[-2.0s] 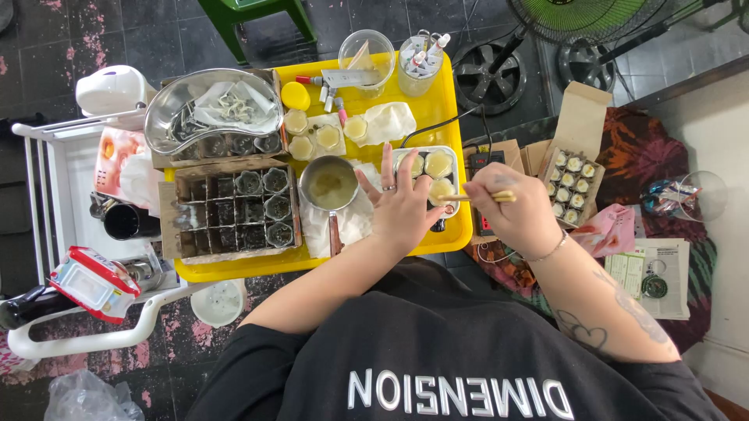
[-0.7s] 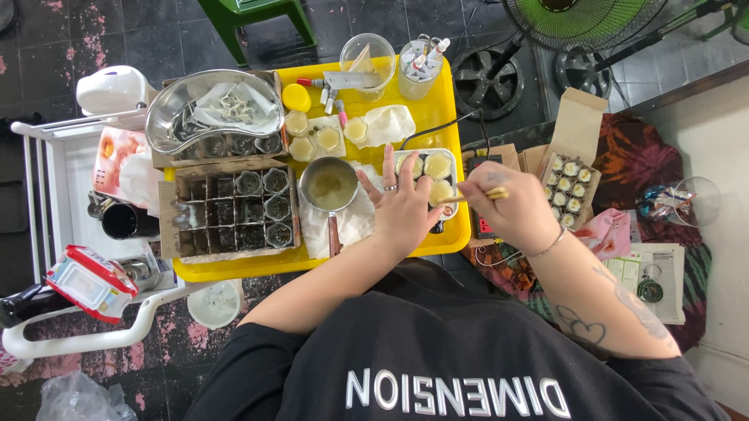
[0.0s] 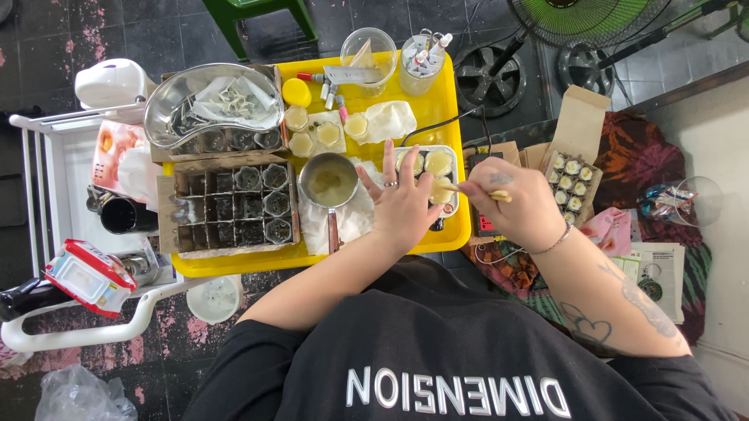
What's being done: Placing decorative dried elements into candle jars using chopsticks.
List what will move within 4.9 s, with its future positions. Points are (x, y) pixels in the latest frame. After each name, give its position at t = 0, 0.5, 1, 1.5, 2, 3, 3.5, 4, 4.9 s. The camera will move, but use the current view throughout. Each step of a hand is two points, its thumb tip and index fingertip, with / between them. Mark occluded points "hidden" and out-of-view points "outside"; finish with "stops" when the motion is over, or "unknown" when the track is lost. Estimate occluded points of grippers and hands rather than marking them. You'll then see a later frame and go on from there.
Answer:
right hand: (461, 186)/(470, 188) (456, 192)/(467, 193) (457, 193)/(466, 194) (461, 190)/(466, 194) (454, 216)/(464, 206) (455, 203)/(470, 200) (456, 197)/(468, 199) (459, 191)/(466, 192) (459, 193)/(468, 192)

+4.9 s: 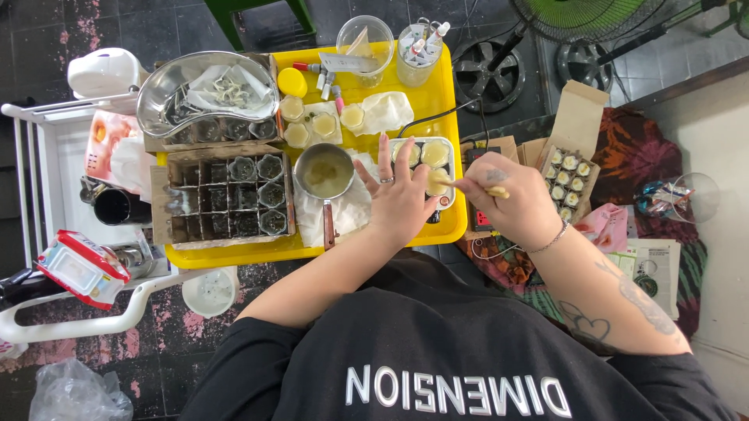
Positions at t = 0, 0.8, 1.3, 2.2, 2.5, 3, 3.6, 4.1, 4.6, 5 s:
pair of wooden chopsticks: (474, 187) (493, 189) (500, 188) (505, 206) (505, 204) (362, 168) (336, 186) (330, 211) (340, 185) (338, 178)
left hand: (437, 199)/(422, 176) (430, 209)/(414, 169) (394, 203)/(366, 159) (341, 204)/(324, 167) (333, 206)/(313, 167) (304, 209)/(292, 187) (294, 217)/(290, 200) (285, 221)/(280, 205) (278, 225)/(276, 209) (274, 222)/(271, 207)
right hand: (458, 184)/(467, 183) (494, 176)/(496, 182) (510, 168)/(507, 181) (550, 193)/(534, 207) (551, 191)/(534, 206) (368, 157)/(367, 169) (329, 198)/(334, 191) (330, 222)/(325, 211) (336, 189)/(338, 183) (331, 187)/(332, 178)

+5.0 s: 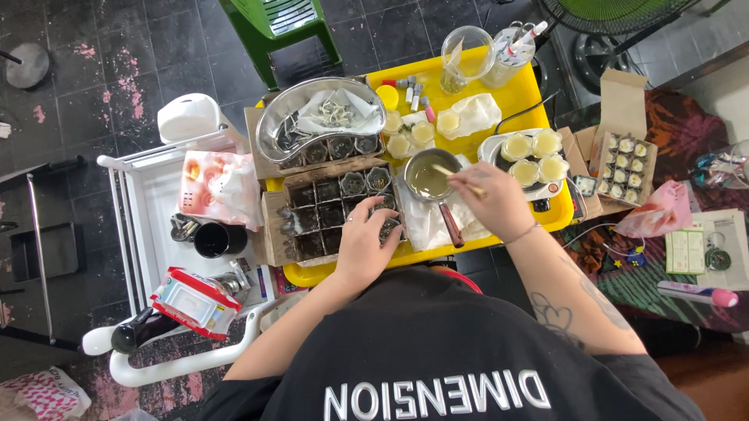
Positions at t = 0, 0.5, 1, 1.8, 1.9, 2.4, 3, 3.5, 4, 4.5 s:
pair of wooden chopsticks: (459, 179) (463, 188) (460, 177) (468, 196) (460, 185) (447, 188) (445, 200) (452, 191) (457, 188) (445, 186)
right hand: (454, 188)/(451, 181) (458, 188)/(452, 179) (453, 185)/(440, 176) (466, 189)/(458, 175) (459, 177)/(455, 162) (441, 198)/(430, 188) (457, 214)/(434, 218) (455, 206)/(442, 199) (455, 195)/(448, 185) (443, 198)/(432, 190)

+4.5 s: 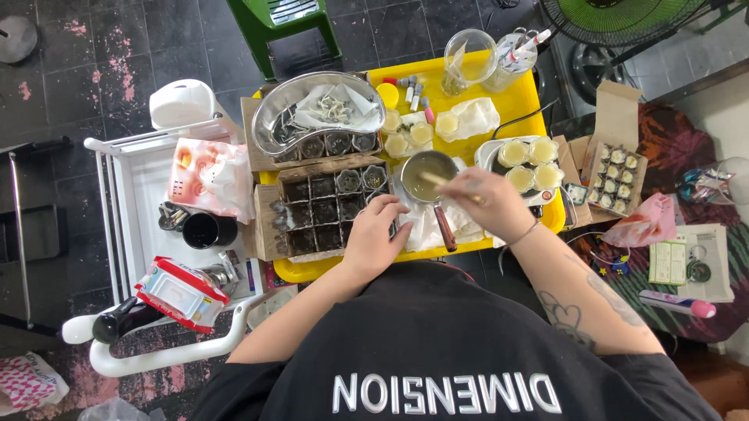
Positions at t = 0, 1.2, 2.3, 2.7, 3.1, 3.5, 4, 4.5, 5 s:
pair of wooden chopsticks: (452, 187) (470, 186) (516, 196) (497, 198) (514, 195) (509, 203) (663, 164) (632, 158) (635, 160)
left hand: (409, 226)/(406, 212) (422, 222)/(419, 209) (436, 211)/(430, 200) (435, 213)/(431, 202) (436, 211)/(432, 200) (434, 203)/(427, 187) (475, 191)/(477, 175) (520, 162)/(536, 139) (517, 165)/(541, 150)
right hand: (449, 200)/(438, 191) (468, 190)/(464, 175) (517, 208)/(514, 198) (505, 208)/(504, 200) (526, 204)/(523, 196) (521, 207)/(518, 201) (685, 163)/(700, 165) (639, 156)/(643, 152) (641, 158)/(643, 155)

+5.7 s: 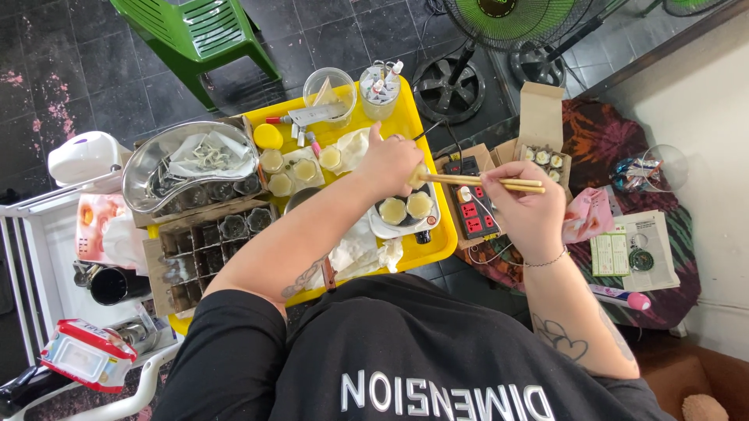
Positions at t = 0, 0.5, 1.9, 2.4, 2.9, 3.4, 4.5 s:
pair of wooden chopsticks: (482, 181) (455, 182) (314, 276) (313, 264) (299, 265) (313, 225) (361, 196)
small glass jar of yellow wax: (418, 175) (380, 167) (312, 232) (312, 238) (314, 234) (315, 233) hidden
left hand: (405, 193)/(416, 166) (380, 192)/(384, 155) (319, 250)/(303, 220) (321, 254)/(306, 225) (323, 253)/(307, 223) (323, 252)/(307, 224) (308, 217)/(307, 213)
right hand: (487, 179)/(490, 177) (463, 183)/(469, 178) (341, 281)/(311, 291) (322, 277)/(311, 280) (300, 283)/(286, 276) (313, 234)/(309, 229) (364, 190)/(361, 181)

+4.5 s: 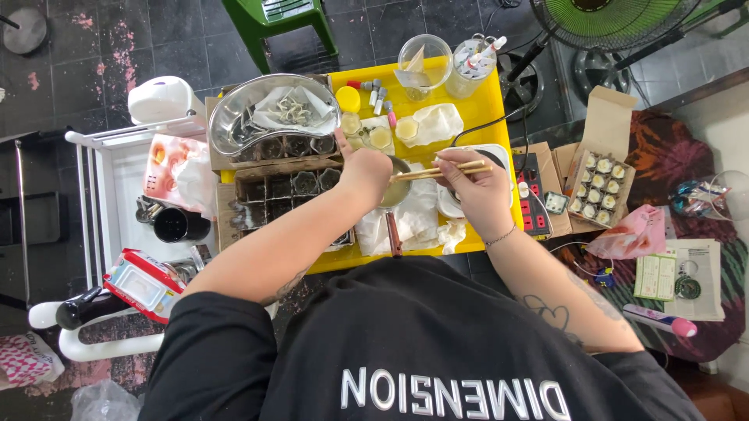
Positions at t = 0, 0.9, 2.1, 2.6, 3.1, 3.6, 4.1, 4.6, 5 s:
pair of wooden chopsticks: (441, 172) (445, 174) (448, 169) (434, 195) (437, 192) (436, 198) (443, 188) (449, 185) (443, 187)
left hand: (371, 188)/(370, 185) (373, 182)/(375, 166) (370, 192)/(372, 172) (365, 191)/(366, 169) (362, 182)/(366, 175) (365, 176)/(368, 174) (367, 180)/(370, 180) (370, 177)/(372, 176) (366, 172)/(367, 174)
right hand: (446, 165)/(443, 157) (457, 172)/(452, 165) (477, 157)/(474, 147) (452, 200)/(449, 198) (448, 196)/(445, 190) (442, 202)/(436, 196) (453, 188)/(451, 183) stops

